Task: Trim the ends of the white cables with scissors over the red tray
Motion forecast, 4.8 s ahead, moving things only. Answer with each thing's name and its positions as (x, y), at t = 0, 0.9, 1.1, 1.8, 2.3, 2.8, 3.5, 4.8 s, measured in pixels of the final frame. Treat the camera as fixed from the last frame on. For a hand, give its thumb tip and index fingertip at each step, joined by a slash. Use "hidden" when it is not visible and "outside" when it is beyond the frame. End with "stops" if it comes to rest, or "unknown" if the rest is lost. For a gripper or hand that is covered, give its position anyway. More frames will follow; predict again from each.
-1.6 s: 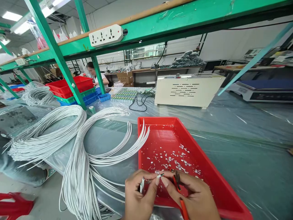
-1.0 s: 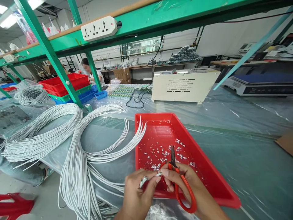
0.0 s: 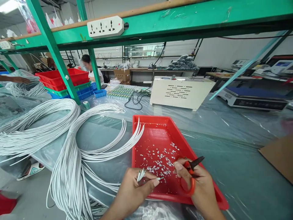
red-handled scissors: (190, 172) (175, 167) (172, 166) (166, 161) (165, 162) (172, 162) (170, 175) (172, 175)
small bunch of white cables: (142, 176) (146, 166) (145, 165) (143, 166) (142, 166) (142, 165) stops
left hand: (159, 179)/(161, 189) (167, 171)/(171, 178) (166, 170)/(169, 177) (156, 168)/(153, 153) (156, 170)/(157, 159) (157, 169)/(155, 162) (160, 171)/(157, 165) (159, 171)/(156, 165)
right hand: (171, 167)/(173, 171) (164, 165)/(162, 169) (162, 165)/(162, 168) (154, 162)/(158, 166) (156, 155)/(156, 168) (159, 156)/(164, 163) (162, 168)/(171, 177) (168, 170)/(173, 179)

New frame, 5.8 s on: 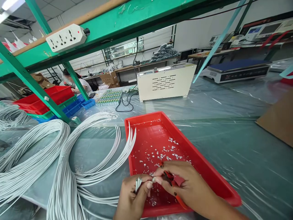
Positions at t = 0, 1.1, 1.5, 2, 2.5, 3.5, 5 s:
red-handled scissors: (172, 183) (166, 173) (169, 176) (162, 182) (161, 181) (160, 182) (173, 185)
small bunch of white cables: (139, 183) (136, 183) (136, 184) (132, 181) (132, 181) (132, 180) (137, 197)
left hand: (151, 180)/(156, 196) (149, 181)/(150, 170) (148, 180)/(148, 171) (144, 181)/(146, 173) (144, 183)/(146, 172) (144, 183)/(145, 172) (151, 189)/(155, 189)
right hand: (157, 177)/(158, 184) (151, 172)/(159, 183) (153, 176)/(164, 183) (156, 172)/(165, 181) (156, 174)/(164, 183) (154, 176)/(164, 184) (151, 183)/(159, 191)

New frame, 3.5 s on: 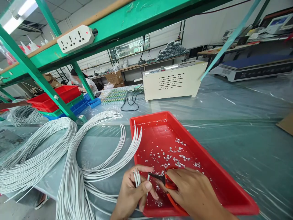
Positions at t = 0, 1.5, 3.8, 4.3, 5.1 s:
red-handled scissors: (167, 182) (181, 186) (174, 213) (171, 188) (171, 185)
small bunch of white cables: (138, 178) (144, 195) (148, 216) (125, 186) (139, 180)
left hand: (150, 182)/(152, 171) (158, 189)/(162, 188) outside (143, 183)/(145, 177) (151, 176)/(153, 197)
right hand: (161, 176)/(170, 185) (158, 183)/(166, 191) (156, 209)/(157, 214) (152, 175)/(154, 183) (158, 183)/(179, 191)

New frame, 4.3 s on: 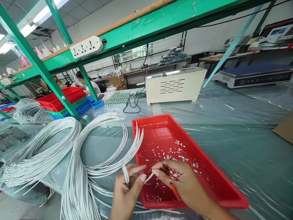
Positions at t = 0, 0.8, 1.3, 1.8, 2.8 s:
small bunch of white cables: (129, 178) (141, 174) (143, 174) (143, 174) (142, 181)
left hand: (145, 176)/(146, 171) (152, 171)/(153, 189) (156, 173)/(157, 187) (156, 173)/(159, 186) (154, 177)/(158, 175)
right hand: (153, 168)/(155, 176) (159, 178)/(177, 186) (159, 180)/(178, 187) (161, 175)/(175, 184) (155, 170)/(159, 179)

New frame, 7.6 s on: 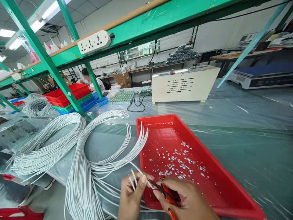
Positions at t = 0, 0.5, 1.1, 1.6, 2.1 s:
red-handled scissors: (168, 197) (158, 201) (169, 179) (177, 184) hidden
small bunch of white cables: (136, 178) (138, 179) (135, 179) (138, 172) (140, 174)
left hand: (148, 176)/(152, 179) (154, 177)/(155, 190) (147, 178)/(155, 187) (148, 168)/(150, 179) (151, 171)/(149, 183)
right hand: (159, 194)/(172, 203) (171, 195)/(162, 203) (162, 180)/(163, 184) (162, 179)/(172, 187) unknown

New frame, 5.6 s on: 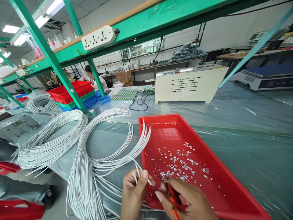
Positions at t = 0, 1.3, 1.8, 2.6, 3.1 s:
small bunch of white cables: (138, 174) (147, 171) (147, 178) (149, 179) (148, 174)
left hand: (147, 169)/(151, 181) (157, 169)/(164, 167) (157, 171)/(161, 170) (159, 174)/(164, 172) (159, 170)/(163, 171)

